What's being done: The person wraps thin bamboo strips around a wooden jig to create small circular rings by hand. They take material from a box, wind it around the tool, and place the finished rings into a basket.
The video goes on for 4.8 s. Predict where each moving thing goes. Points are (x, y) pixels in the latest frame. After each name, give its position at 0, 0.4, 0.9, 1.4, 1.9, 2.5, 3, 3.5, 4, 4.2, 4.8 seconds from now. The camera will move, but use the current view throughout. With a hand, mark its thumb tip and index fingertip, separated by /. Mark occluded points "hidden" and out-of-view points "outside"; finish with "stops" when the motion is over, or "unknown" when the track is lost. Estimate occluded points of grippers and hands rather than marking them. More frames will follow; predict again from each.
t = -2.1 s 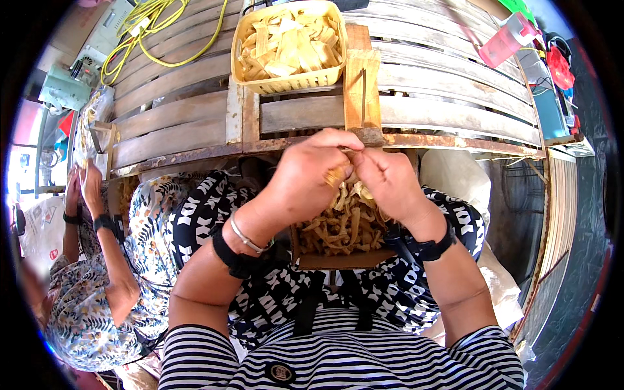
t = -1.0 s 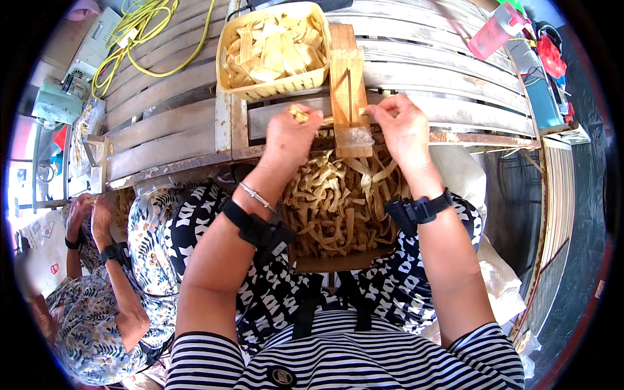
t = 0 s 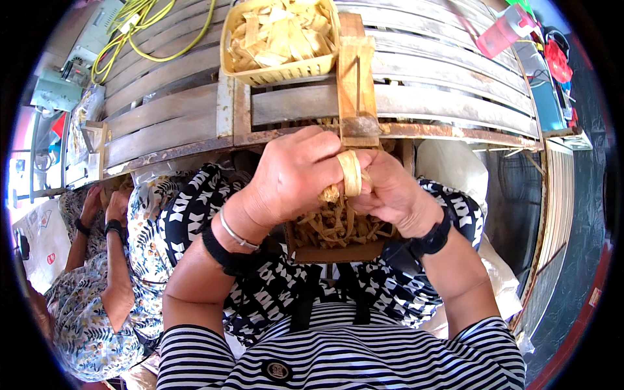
bunch of knotted yellow strips: (330, 193) (330, 169) (275, 126) (308, 118) (300, 115) (330, 199) (324, 176) (323, 169) (279, 131) (298, 141) (352, 192)
long pale yellow strip: (351, 173) (338, 153) (342, 144) (358, 124) (354, 129) (360, 197) (342, 153) (339, 149) (337, 149) (337, 165) (398, 148)
left hand: (348, 173)/(363, 158) (335, 164)/(336, 156) (326, 135)/(325, 118) (337, 115)/(336, 114) (333, 109)/(331, 115) (378, 222)/(396, 200) (335, 156)/(349, 141) (332, 160)/(335, 159) (324, 139)/(324, 114) (344, 155)/(348, 140) (380, 200)/(383, 191)
right hand: (347, 165)/(342, 174) (341, 160)/(345, 161) (363, 142)/(351, 173) (372, 122)/(381, 128) (356, 126)/(369, 129) (356, 149)/(361, 162) (348, 144)/(340, 147) (337, 157)/(341, 162) (364, 139)/(352, 168) (350, 145)/(345, 170) (425, 101)/(405, 110)

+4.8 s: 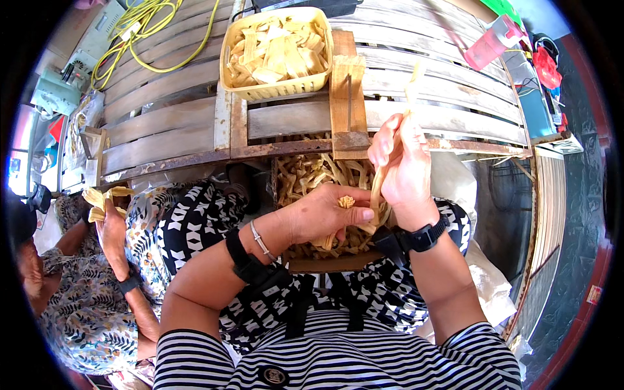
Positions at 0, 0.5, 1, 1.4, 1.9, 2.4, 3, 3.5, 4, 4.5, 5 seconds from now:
bunch of knotted yellow strips: (345, 203) (336, 189) (313, 174) (313, 164) (326, 202) (315, 171) (254, 143) (289, 150) (307, 121) (294, 125) (320, 192)
long pale yellow strip: (388, 161) (393, 139) (338, 156) (333, 197) (341, 182) (329, 162) (325, 159) (342, 163) (349, 119) (367, 114) hidden
left hand: (372, 211)/(375, 202) (365, 199)/(369, 196) (327, 161)/(334, 147) (336, 173)/(337, 184) (334, 194)/(350, 171) (327, 173)/(334, 159) (299, 138)/(307, 135) (326, 155)/(321, 151) (336, 122)/(333, 118) (313, 131)/(309, 128) (316, 200)/(320, 176)
right hand: (414, 116)/(394, 125) (426, 117)/(406, 113) (345, 159)/(351, 155) (335, 189)/(351, 191) (341, 168)/(340, 184) (341, 164)/(340, 166) (370, 136)/(360, 159) (359, 142)/(354, 153) (367, 114)/(370, 110) (374, 115)/(378, 113) (329, 210)/(331, 203)

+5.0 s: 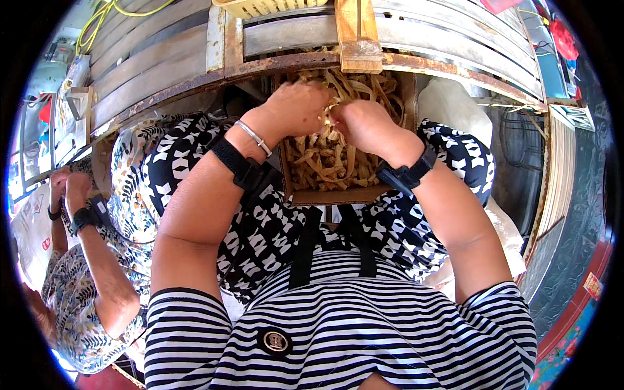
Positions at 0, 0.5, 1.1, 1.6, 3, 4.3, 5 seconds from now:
long wide pale yellow strip: hidden (321, 174) (436, 100) (348, 91) (385, 134) (336, 58) (358, 34)
left hand: (321, 123)/(325, 98) (320, 113)/(327, 92) (352, 87)/(363, 89) (337, 49)/(355, 70) (403, 170)/(410, 169) (312, 34)/(316, 34) (341, 32)/(334, 32)
right hand: (336, 134)/(338, 127) (336, 179)/(334, 178) (553, 96)/(535, 117) (369, 77)/(373, 75) (368, 84)/(381, 98) (368, 54)/(366, 95) (375, 29)/(385, 32)

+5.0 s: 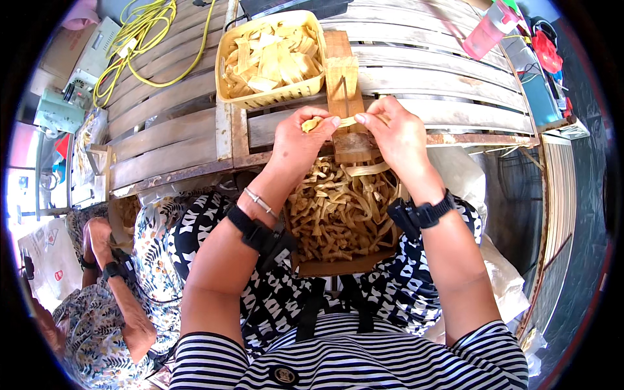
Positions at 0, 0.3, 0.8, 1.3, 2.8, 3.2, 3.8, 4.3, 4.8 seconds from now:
long wide pale yellow strip: (348, 122) (345, 147) (333, 185) (329, 165) (348, 143) (352, 201) (330, 167) (332, 158) (345, 140)
bunch of knotted yellow strips: (311, 125) (309, 149) (310, 204) (314, 180) (305, 138) (316, 207) (315, 172) (268, 149) (286, 139)
left hand: (333, 122)/(327, 121) (334, 136)/(340, 136) (356, 214)/(362, 186) (327, 172)/(335, 157) (320, 132)/(327, 126) (361, 238)/(373, 212) (329, 170)/(331, 157) (311, 146)/(312, 137) (320, 133)/(319, 129)
right hand: (363, 116)/(373, 116) (357, 139)/(353, 127) (341, 171)/(338, 184) (342, 161)/(342, 163) (339, 144)/(351, 139) (368, 144)/(360, 153) (340, 163)/(339, 169) (357, 147)/(350, 179) (363, 135)/(367, 139)

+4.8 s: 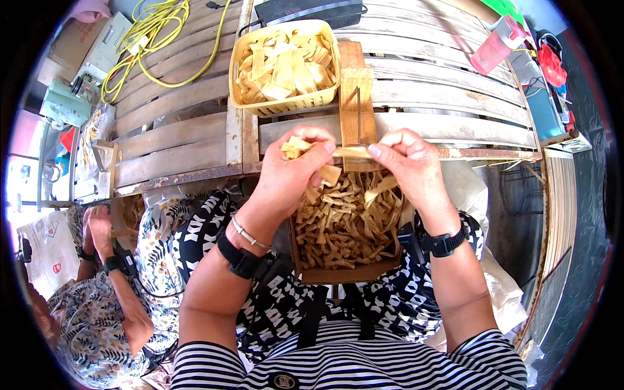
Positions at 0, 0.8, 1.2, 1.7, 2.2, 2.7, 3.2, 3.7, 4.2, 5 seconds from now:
long wide pale yellow strip: (355, 152) (371, 222) (342, 188) (342, 180) (337, 172) (356, 133) (353, 149) (361, 182) (342, 167) (344, 187)
bunch of knotted yellow strips: (296, 148) (342, 224) (323, 205) (333, 196) (284, 157) (313, 132) (317, 154) (337, 201) (327, 178) (304, 167)
left hand: (331, 144)/(329, 140) (368, 222)/(365, 231) (351, 191)/(355, 177) (339, 189)/(341, 184) (325, 165)/(326, 158) (340, 132)/(340, 132) (341, 143)/(342, 152) (347, 189)/(372, 174) (331, 178)/(339, 164) (336, 166)/(335, 154)
right hand: (372, 147)/(376, 152) (358, 165)/(352, 162) (341, 185)/(335, 191) (341, 184)/(347, 187) (358, 169)/(355, 195) (371, 131)/(382, 133) (362, 155)/(360, 146) (350, 174)/(348, 183) (351, 167)/(346, 170) (350, 167)/(347, 196)

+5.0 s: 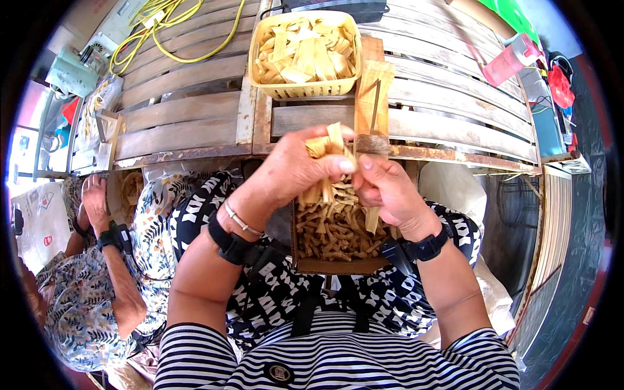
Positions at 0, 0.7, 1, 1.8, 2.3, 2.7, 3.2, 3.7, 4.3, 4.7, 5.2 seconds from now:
long wide pale yellow strip: (357, 175) (396, 156) (390, 165) (370, 172) (349, 163) (359, 168) (357, 155) (372, 124) hidden hidden hidden
bunch of knotted yellow strips: (320, 151) (347, 178) (350, 178) (350, 187) (340, 175) (310, 150) (317, 143) (328, 117) (333, 202) hidden hidden
folded pale yellow strip: hidden hidden hidden hidden hidden hidden hidden hidden hidden (391, 224) (373, 214)
left hand: (353, 153)/(350, 142) (370, 183)/(372, 185) (376, 175)/(366, 171) (348, 174)/(368, 163) (345, 173)/(353, 164) (345, 153)/(348, 152) (349, 147)/(350, 142) (355, 122)/(350, 117) (333, 211)/(330, 190) (371, 224)/(386, 217) (349, 201)/(354, 196)
right hand: (364, 156)/(358, 185) (427, 125)/(418, 120) (405, 140)/(406, 128) (366, 169)/(357, 178) (355, 169)/(354, 168) (384, 146)/(375, 154) (372, 157)/(372, 157) (390, 126)/(390, 123) (372, 149)/(371, 139) (469, 113)/(464, 115) (465, 114)/(459, 118)

